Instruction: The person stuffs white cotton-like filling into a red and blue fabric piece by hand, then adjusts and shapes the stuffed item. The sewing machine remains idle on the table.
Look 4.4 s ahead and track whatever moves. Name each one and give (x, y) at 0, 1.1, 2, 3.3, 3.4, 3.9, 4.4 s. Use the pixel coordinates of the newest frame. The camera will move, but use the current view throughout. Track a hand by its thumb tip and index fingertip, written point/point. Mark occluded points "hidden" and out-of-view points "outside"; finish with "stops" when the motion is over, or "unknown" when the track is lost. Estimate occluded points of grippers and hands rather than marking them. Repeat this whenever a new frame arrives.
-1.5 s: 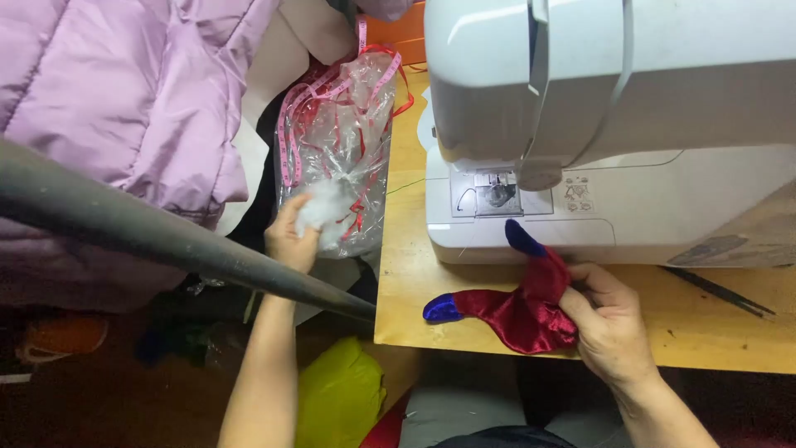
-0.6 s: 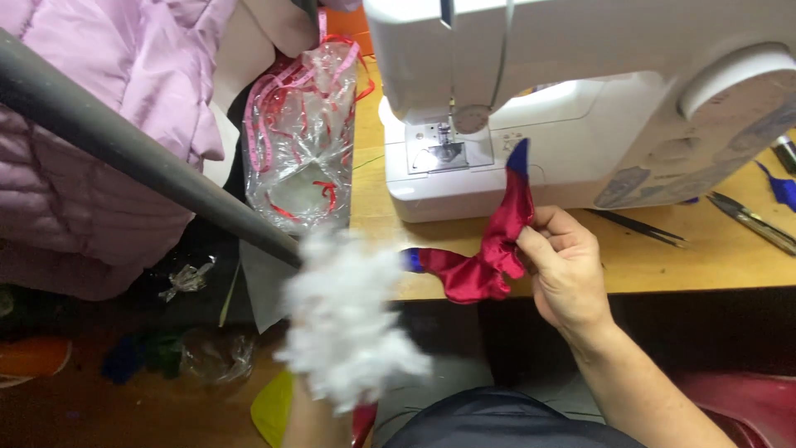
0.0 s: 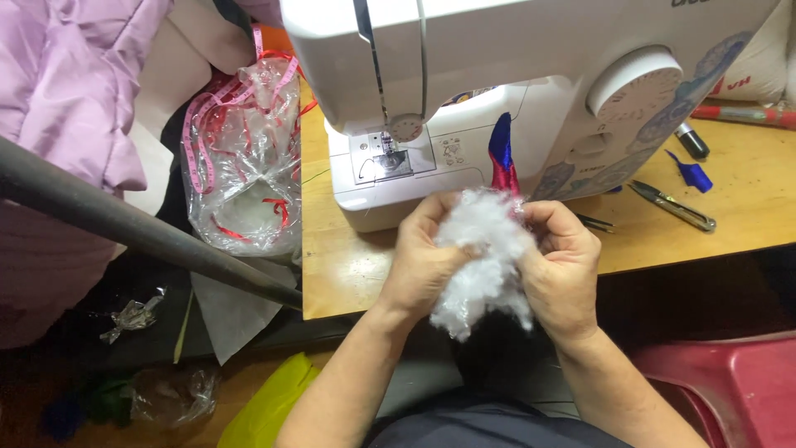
red and blue satin fabric piece: (505, 178) (495, 184) (505, 186) (509, 195) (515, 196) (517, 195) (503, 193)
clump of white stuffing: (483, 259) (495, 251) (483, 263) (481, 253) (483, 256) (483, 279) (499, 274)
left hand: (489, 245)/(468, 201) (482, 241)/(486, 213) (491, 230)/(490, 207) (486, 206)/(468, 182) (491, 212)/(468, 201) (499, 235)/(496, 209) (472, 218)/(474, 204)
right hand: (504, 225)/(508, 216) (513, 232)/(506, 219) (513, 227)/(510, 224) (509, 221)/(507, 224) (511, 224)/(513, 227) (508, 243)/(512, 232) (508, 235)/(510, 230)

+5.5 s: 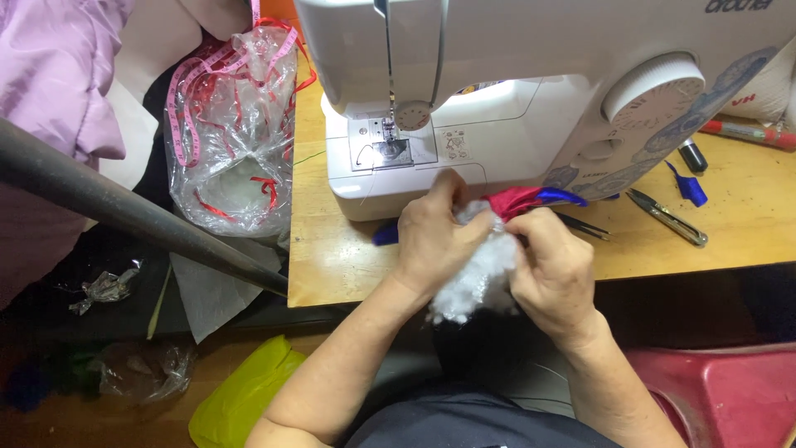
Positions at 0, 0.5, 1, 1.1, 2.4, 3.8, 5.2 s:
red and blue satin fabric piece: (512, 202) (516, 202) (506, 197) (508, 194) (512, 190) (502, 202) (534, 179)
clump of white stuffing: (479, 268) (492, 279) (502, 275) (503, 274) (490, 242) (473, 230) (510, 213)
left hand: (488, 210)/(463, 203) (499, 232)/(486, 201) (482, 217)/(474, 203) (484, 213)/(476, 208) (531, 294)/(482, 199) (479, 230)/(474, 194) (489, 234)/(514, 214)
right hand: (512, 233)/(506, 231) (500, 243)/(510, 235) (492, 247)/(504, 222) (496, 249)/(512, 222) (503, 239)/(513, 223) (497, 237)/(496, 241) (530, 217)/(524, 217)

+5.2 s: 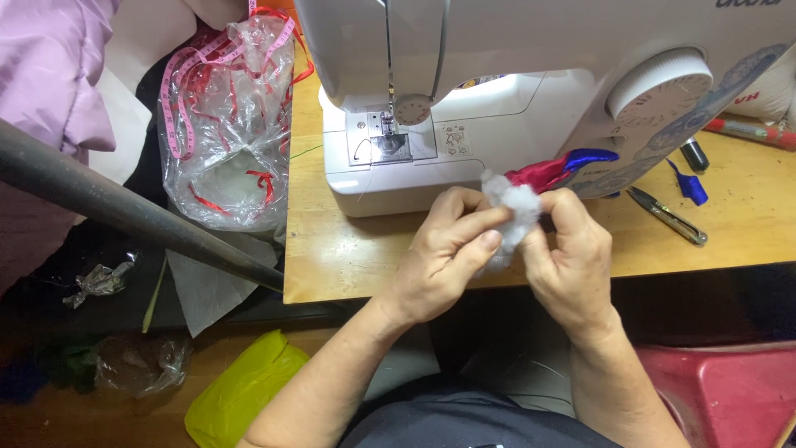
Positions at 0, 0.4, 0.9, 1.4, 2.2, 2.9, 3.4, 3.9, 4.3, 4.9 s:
red and blue satin fabric piece: (537, 177) (523, 191) (523, 189) (520, 193) (521, 193) (516, 198) (502, 196) (527, 188) (508, 202) (512, 197)
clump of white stuffing: (512, 212) (491, 210) (499, 217) (485, 217) (493, 212) (480, 268) (482, 279) (497, 214) (472, 260) (482, 254)
left hand: (491, 233)/(517, 213) (492, 216)/(500, 233) (488, 227)/(496, 224) (494, 216)/(490, 218) (474, 230)/(508, 218) (501, 245)/(491, 198) (475, 219)/(474, 208) (508, 234)/(519, 230) (486, 221)/(478, 219) (490, 239)/(491, 227)
right hand: (532, 215)/(527, 215) (505, 224)/(503, 227) (514, 225)/(507, 227) (508, 229)/(505, 233) (512, 225)/(511, 227) (520, 249)/(508, 242) (503, 237)/(500, 238) (515, 226)/(517, 229) (493, 234)/(492, 236) (506, 226)/(502, 227)

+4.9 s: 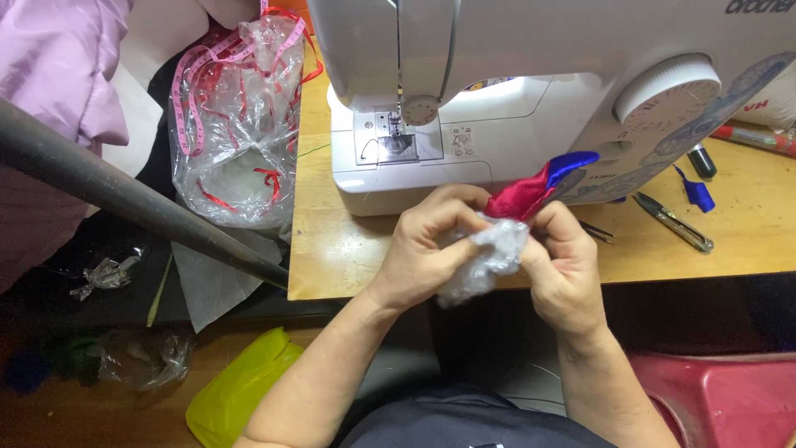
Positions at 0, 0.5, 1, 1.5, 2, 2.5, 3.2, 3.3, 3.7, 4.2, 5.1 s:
red and blue satin fabric piece: (517, 199) (500, 198) (521, 191) (505, 197) (519, 190) (503, 190) (503, 194) (503, 193) (504, 192) (499, 195) (503, 184)
clump of white stuffing: (486, 255) (476, 270) (502, 225) (471, 241) (486, 213) (462, 246) (481, 231) (488, 232) (484, 217) (466, 253) (466, 242)
left hand: (495, 240)/(495, 228) (478, 223)/(477, 198) (504, 245)/(503, 239) (478, 214)/(467, 195) (486, 242)/(509, 215) (486, 224)/(466, 196) (479, 222)/(476, 217) (479, 229)/(483, 223) (478, 258)/(486, 230) (489, 221)/(466, 205) (478, 232)/(447, 182)
right hand: (511, 227)/(507, 229) (495, 239)/(493, 245) (516, 228)/(511, 234) (493, 234)/(493, 238) (513, 229)/(513, 233) (501, 226)/(499, 232) (496, 234)/(494, 240) (499, 231)/(498, 239) (499, 229)/(498, 234) (497, 232)/(498, 237) (511, 219)/(508, 223)

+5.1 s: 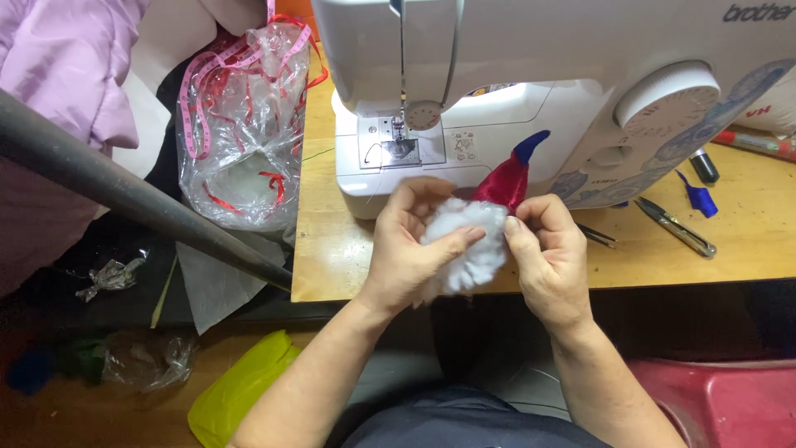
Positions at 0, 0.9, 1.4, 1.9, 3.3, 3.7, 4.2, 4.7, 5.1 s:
red and blue satin fabric piece: (504, 187) (490, 200) (508, 187) (486, 197) (517, 187) (510, 192) (507, 195) stops
clump of white stuffing: (466, 244) (462, 253) (477, 261) (466, 249) (493, 228) (488, 215) (477, 234) (488, 239) (482, 246)
left hand: (478, 234)/(448, 184) (470, 228)/(463, 210) (484, 235)/(497, 217) (476, 217)/(451, 202) (477, 237)/(496, 219) (452, 259)/(489, 208) (502, 233)/(494, 195) (479, 252)/(515, 219) (489, 235)/(495, 216)
right hand: (511, 222)/(509, 225) (485, 241)/(485, 247) (510, 225)/(509, 230) (486, 238)/(487, 242) (507, 232)/(499, 232) (500, 231)/(499, 235) (501, 247)/(498, 251) (512, 237)/(511, 245) (506, 247)/(507, 251)

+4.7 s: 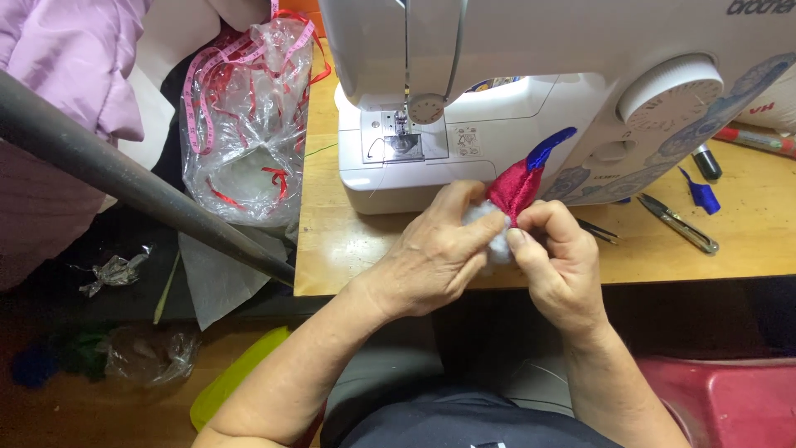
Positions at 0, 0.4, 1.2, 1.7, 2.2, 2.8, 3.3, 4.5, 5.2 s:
red and blue satin fabric piece: (514, 190) (512, 194) (501, 194) (508, 182) (510, 183) (508, 191) (534, 174) (500, 195) (485, 200)
clump of white stuffing: (490, 231) (484, 239) (487, 233) (501, 230) (506, 235) (493, 234) (517, 219) (503, 231) (458, 226)
left hand: (481, 245)/(517, 211) (491, 228)/(497, 209) (463, 248)/(489, 224) (492, 252)/(479, 203) (470, 231)/(474, 200) (482, 229)/(470, 214) (484, 229)/(511, 219) (476, 223)/(511, 216) (470, 224)/(459, 221)
right hand: (514, 230)/(513, 237) (508, 239)/(509, 244) (500, 232)/(500, 236) (527, 212)/(524, 219) (528, 224)/(527, 221) (507, 240)/(505, 243) (537, 221)/(533, 225) (506, 230)/(502, 238) (490, 236)/(489, 244)

